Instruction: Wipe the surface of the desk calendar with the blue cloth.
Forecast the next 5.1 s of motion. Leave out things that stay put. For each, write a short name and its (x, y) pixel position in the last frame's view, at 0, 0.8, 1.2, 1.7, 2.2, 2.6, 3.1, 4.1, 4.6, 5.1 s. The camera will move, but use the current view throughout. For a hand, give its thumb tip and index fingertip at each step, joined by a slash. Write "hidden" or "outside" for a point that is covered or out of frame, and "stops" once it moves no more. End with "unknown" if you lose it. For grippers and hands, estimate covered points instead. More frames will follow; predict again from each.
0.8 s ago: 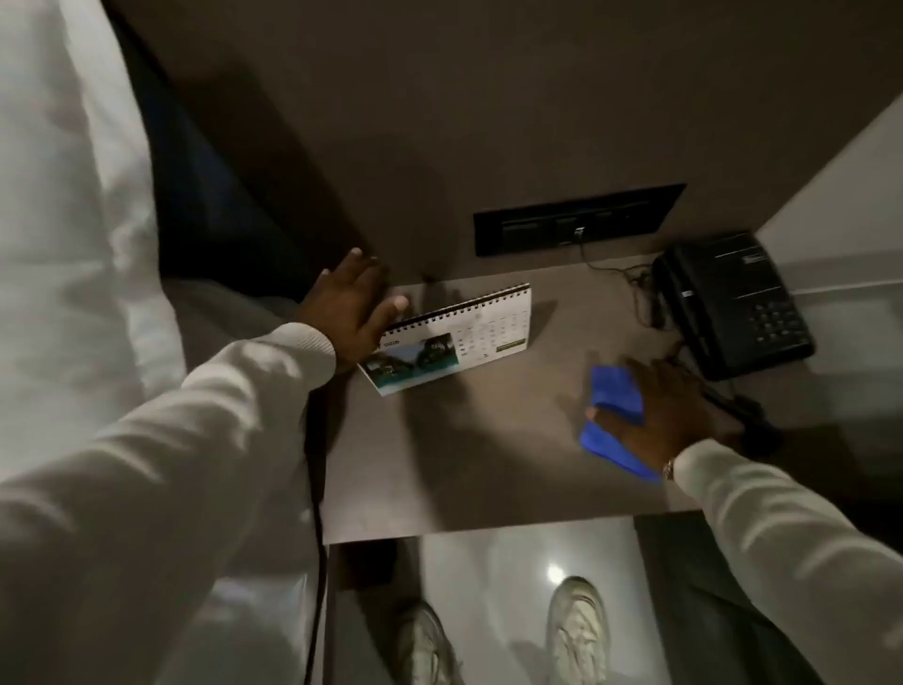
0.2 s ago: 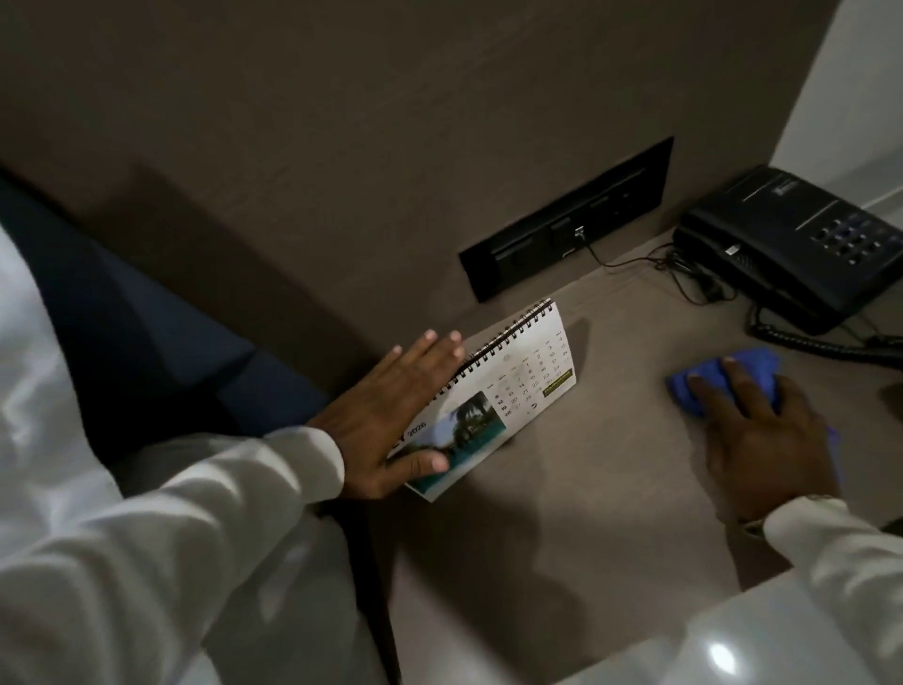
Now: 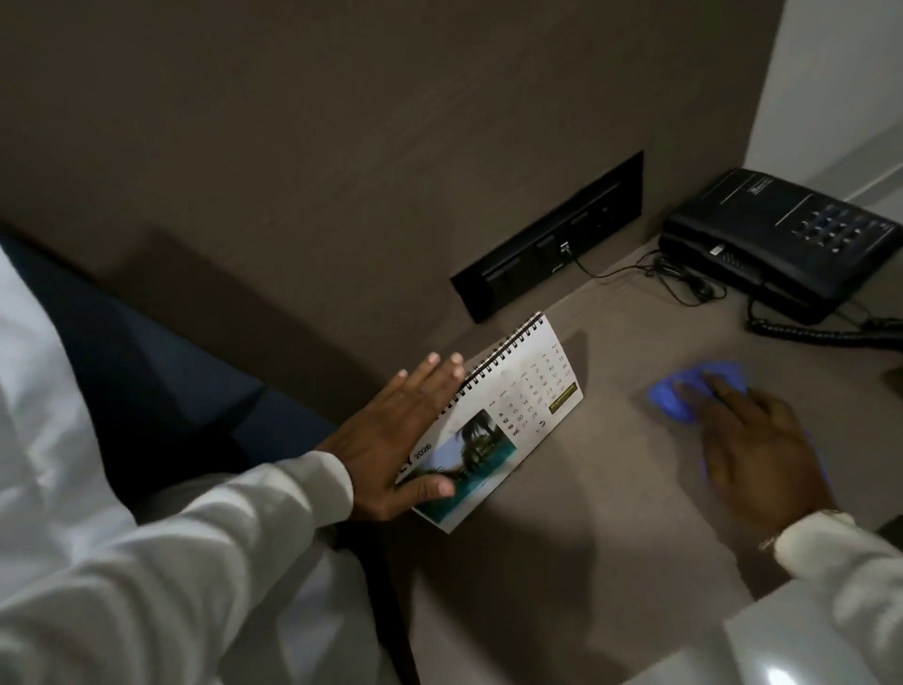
spiral-bound desk calendar: (492, 421) (484, 436) (487, 438) (487, 436) (492, 435) (490, 432) (485, 433) (485, 427) (482, 427) (488, 419)
blue cleaning cloth: (713, 400) (487, 440) (532, 394) (503, 413) (520, 428) (486, 471) (475, 485) (486, 457) (491, 451) (494, 453)
left hand: (459, 480)/(458, 365) (454, 499)/(455, 370) (455, 501)/(460, 365) (455, 499)/(458, 366) (452, 499)/(460, 373) (453, 498)/(459, 372) (455, 498)/(462, 372) (454, 489)/(459, 365) stops
right hand: (718, 429)/(695, 388) (473, 456)/(474, 409) (512, 400)/(521, 353) (487, 421)/(496, 370) (509, 425)/(526, 378) (479, 459)/(512, 420) (473, 475)/(498, 431) (487, 449)/(503, 404) (485, 451)/(500, 410) (497, 453)/(510, 416)

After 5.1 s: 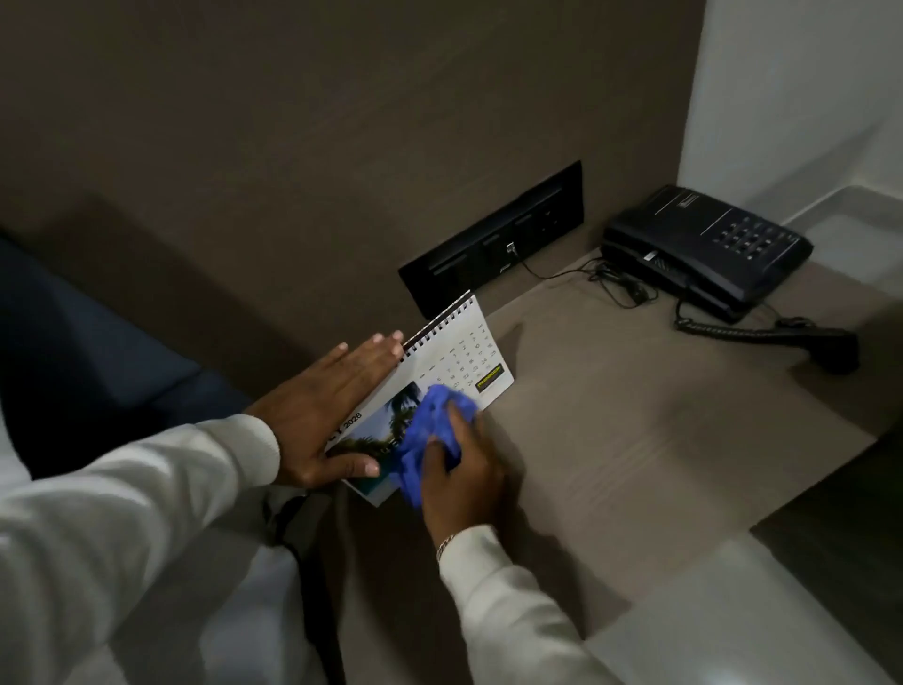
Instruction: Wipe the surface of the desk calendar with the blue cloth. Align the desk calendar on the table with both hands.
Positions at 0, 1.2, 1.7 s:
spiral-bound desk calendar: (422, 400) (400, 396) (380, 357)
blue cleaning cloth: (430, 438) (627, 424) (627, 424)
left hand: (385, 463)/(396, 348) (288, 455)/(328, 439) (270, 372)/(314, 368)
right hand: (436, 440)/(451, 405) (467, 288)/(463, 328) (427, 256)/(420, 306)

